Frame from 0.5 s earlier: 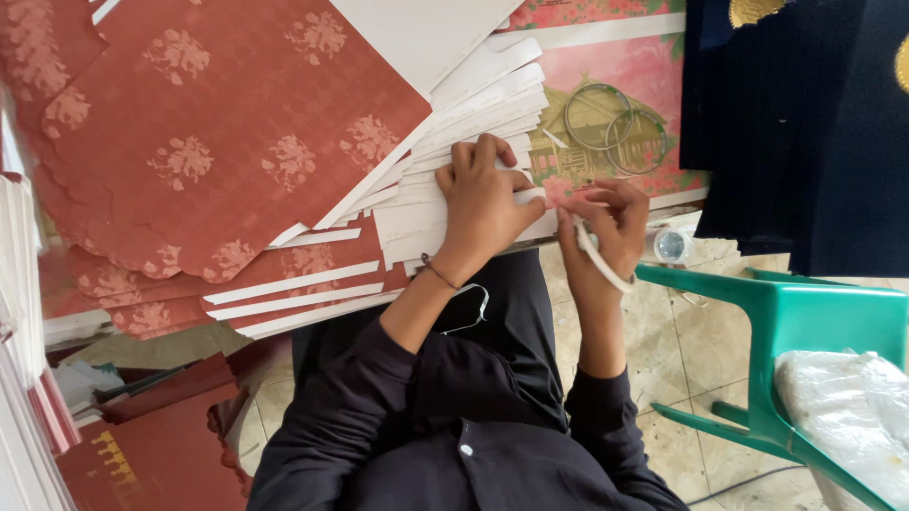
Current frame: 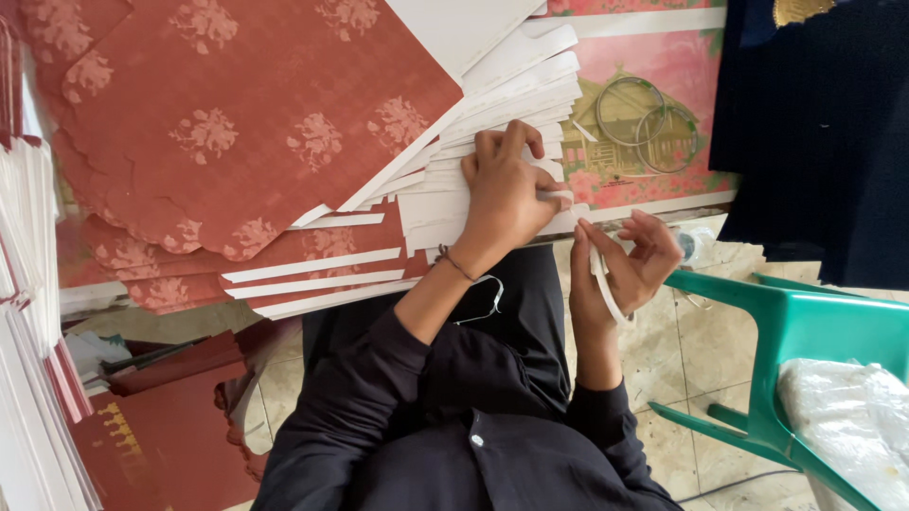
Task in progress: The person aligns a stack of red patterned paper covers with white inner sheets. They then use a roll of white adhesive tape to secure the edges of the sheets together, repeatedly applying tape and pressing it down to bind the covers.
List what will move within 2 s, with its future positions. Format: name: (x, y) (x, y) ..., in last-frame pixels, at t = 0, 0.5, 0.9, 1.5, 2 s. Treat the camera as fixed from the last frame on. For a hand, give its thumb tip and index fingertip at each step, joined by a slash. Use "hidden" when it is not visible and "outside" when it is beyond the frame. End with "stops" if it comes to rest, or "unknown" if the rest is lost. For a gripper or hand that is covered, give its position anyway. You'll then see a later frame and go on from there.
roll of white adhesive tape: (606, 285) (615, 286) (606, 289) (502, 294) (653, 265)
left hand: (569, 215)/(558, 206) (560, 202)/(545, 202) (505, 183)/(473, 121) (423, 262)/(362, 166) (421, 261)/(373, 172)
right hand: (579, 228)/(585, 226) (584, 229)/(592, 231) (553, 246)/(560, 230) (442, 254)/(442, 249) (592, 232)/(606, 231)

